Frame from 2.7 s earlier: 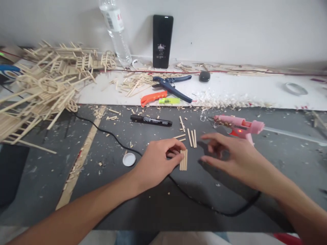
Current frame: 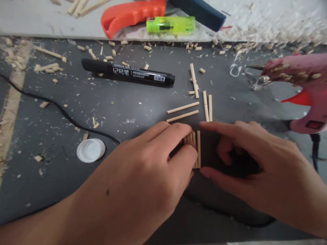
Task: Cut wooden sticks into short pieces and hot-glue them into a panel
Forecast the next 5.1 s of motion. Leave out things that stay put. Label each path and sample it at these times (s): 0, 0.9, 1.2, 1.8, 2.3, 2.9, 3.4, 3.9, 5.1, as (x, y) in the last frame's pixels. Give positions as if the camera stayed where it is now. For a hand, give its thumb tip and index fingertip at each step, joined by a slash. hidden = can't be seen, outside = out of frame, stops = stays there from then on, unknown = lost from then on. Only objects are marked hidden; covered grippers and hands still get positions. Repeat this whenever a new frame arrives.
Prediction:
small wooden stick panel: (192, 148) (195, 147) (195, 147) (196, 146) (197, 149) (206, 167) (184, 147) hidden hidden
dark blue cutting pliers: (202, 10) (202, 10) (202, 10) (202, 10) (202, 10) (202, 10) outside hidden (217, 131)
left hand: (182, 165)/(193, 165) (185, 162)/(195, 148) (191, 159)/(195, 149) (193, 149)/(193, 151) (194, 155)/(199, 154) (196, 186)/(252, 151) unknown
right hand: (208, 159)/(202, 131) (210, 155)/(200, 143) (208, 162)/(199, 144) (208, 166)/(200, 158) (209, 180)/(197, 155) outside outside unknown

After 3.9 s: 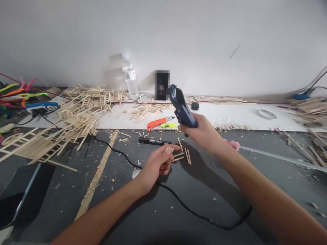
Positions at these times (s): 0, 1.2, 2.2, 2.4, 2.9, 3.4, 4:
small wooden stick panel: hidden (176, 160) (172, 157) (174, 158) (173, 151) (178, 160) (189, 172)
dark blue cutting pliers: (180, 106) (190, 165) (186, 154) (176, 124) (161, 111) (166, 113) (166, 113)
left hand: (174, 149)/(179, 153) (175, 150)/(183, 171) (174, 149)/(179, 164) (176, 150)/(183, 163) (175, 148)/(182, 151) (182, 159)/(179, 159) (186, 176)/(188, 173)
right hand: (180, 125)/(181, 126) (200, 168)/(190, 160) (195, 163)/(201, 167) (177, 136)/(189, 139) (161, 116)/(166, 110) (181, 136)/(177, 141) (190, 177)/(191, 177)

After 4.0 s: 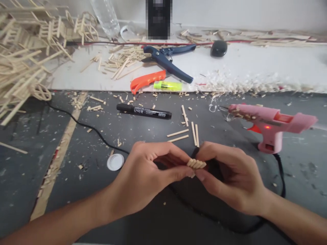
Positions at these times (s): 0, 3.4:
small wooden stick panel: (196, 164) (185, 157)
pink hot glue gun: (270, 122) (268, 159)
left hand: (191, 171)/(194, 167) (187, 147)/(185, 143)
right hand: (197, 171)/(200, 174) (236, 165)/(222, 155)

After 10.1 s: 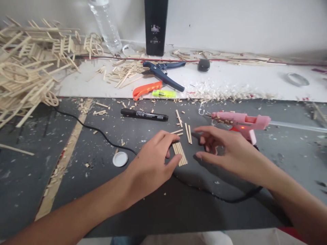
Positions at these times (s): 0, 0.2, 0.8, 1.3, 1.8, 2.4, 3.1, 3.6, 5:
short wooden stick: (190, 134) (190, 134) (192, 151) (187, 152) (185, 152) (185, 153) (184, 152) (184, 152) (185, 148)
left hand: (178, 154)/(180, 143) (181, 165)/(182, 148) (178, 162)/(184, 154) (179, 161)/(185, 155) (180, 161)/(187, 159) (179, 164)/(186, 158) (179, 160)/(182, 159) (177, 163)/(183, 156) (180, 162)/(183, 156)

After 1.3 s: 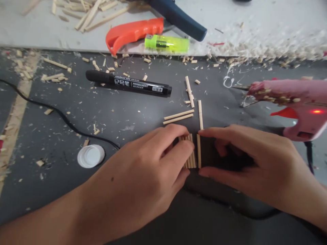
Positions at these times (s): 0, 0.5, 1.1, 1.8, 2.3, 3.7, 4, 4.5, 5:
short wooden stick: (199, 151) (196, 151) (196, 151) (194, 151) (195, 150) (196, 143) (197, 143) (199, 150) (196, 150)
left hand: (184, 163)/(194, 153) (186, 164)/(197, 160) (184, 167)/(196, 158) (184, 164)/(189, 159) (180, 167)/(191, 155) (185, 165)/(190, 152) (188, 164)/(192, 155) (186, 152)/(189, 152) (185, 155)/(187, 155)
right hand: (202, 163)/(202, 139) (199, 164)/(200, 138) (202, 163)/(200, 139) (201, 163)/(199, 137) (206, 157)/(199, 142) (203, 154)/(197, 149) (205, 155)/(196, 148) (202, 166)/(194, 137) (206, 167)/(199, 164)

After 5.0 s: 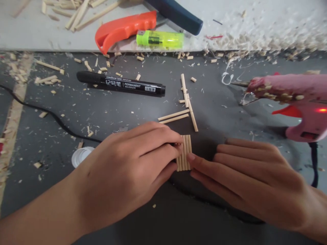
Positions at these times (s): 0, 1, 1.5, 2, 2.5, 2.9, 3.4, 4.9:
small wooden stick panel: (184, 153) (184, 153) (184, 154) (184, 155) (184, 158) (187, 167) (186, 177) (185, 188)
left hand: (178, 157)/(181, 157) (177, 160)/(179, 158) (177, 160)/(179, 158) (175, 162)/(179, 156) (180, 172)/(189, 151) (179, 175)/(195, 156) (179, 188)/(200, 165) (192, 190)/(172, 209)
right hand: (201, 169)/(194, 166) (196, 191)/(207, 195) (211, 181)/(212, 190) (209, 213)/(236, 226) (224, 168)/(241, 110) (214, 164)/(210, 164) (208, 172)/(197, 164) (210, 178)/(216, 194)

